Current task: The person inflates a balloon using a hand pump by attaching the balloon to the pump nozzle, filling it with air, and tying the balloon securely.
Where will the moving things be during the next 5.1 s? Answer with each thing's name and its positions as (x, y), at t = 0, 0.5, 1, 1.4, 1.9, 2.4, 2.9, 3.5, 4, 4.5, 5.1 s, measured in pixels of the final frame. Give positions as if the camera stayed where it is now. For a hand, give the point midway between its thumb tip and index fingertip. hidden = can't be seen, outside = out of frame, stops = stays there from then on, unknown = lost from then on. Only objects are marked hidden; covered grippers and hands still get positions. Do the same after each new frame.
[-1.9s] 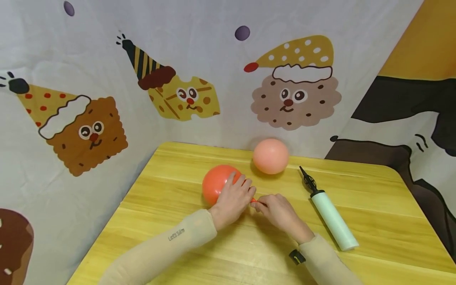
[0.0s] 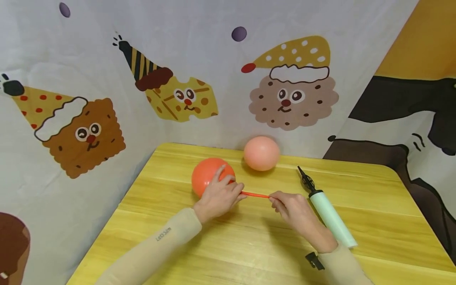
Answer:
red-orange balloon: (212, 177) (220, 180) (217, 179) (214, 176) (240, 212) (251, 216) (244, 220) (235, 178) (233, 182) (233, 190) (247, 220)
left hand: (245, 192) (254, 197) (247, 194) (243, 184) (260, 198) (258, 178) (255, 175) (256, 184) (255, 183) (253, 185) (256, 190)
right hand: (270, 201) (265, 202) (270, 198) (293, 188) (276, 172) (262, 177) (258, 192) (259, 195) (257, 195) (257, 192) (257, 188)

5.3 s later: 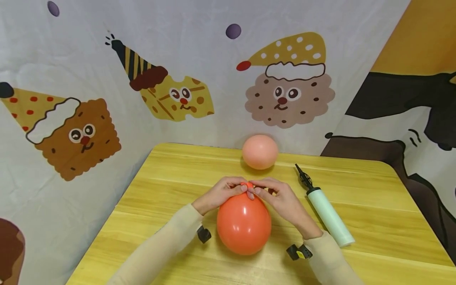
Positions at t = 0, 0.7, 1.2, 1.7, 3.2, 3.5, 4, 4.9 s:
red-orange balloon: (244, 222) (244, 228) (246, 228) (247, 232) (257, 221) (253, 223) (247, 228) (236, 233)
left hand: (252, 190) (253, 193) (257, 192) (257, 193) (261, 184) (259, 185) (257, 186) (253, 195)
right hand: (252, 188) (253, 193) (258, 192) (260, 195) (269, 186) (267, 187) (263, 190) (258, 198)

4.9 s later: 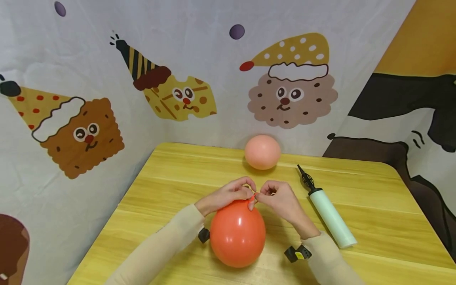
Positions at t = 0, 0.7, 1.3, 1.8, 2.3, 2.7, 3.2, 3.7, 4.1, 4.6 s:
red-orange balloon: (238, 233) (248, 226) (251, 223) (252, 221) (257, 212) (252, 206) (247, 189) (230, 178) (219, 164) (229, 149)
left hand: (256, 195) (257, 185) (256, 185) (259, 182) (249, 174) (239, 169) (232, 178) (220, 170) (210, 152) (208, 164)
right hand: (260, 198) (262, 196) (263, 196) (261, 193) (265, 190) (266, 200) (260, 186) (264, 182) (284, 183) (300, 186)

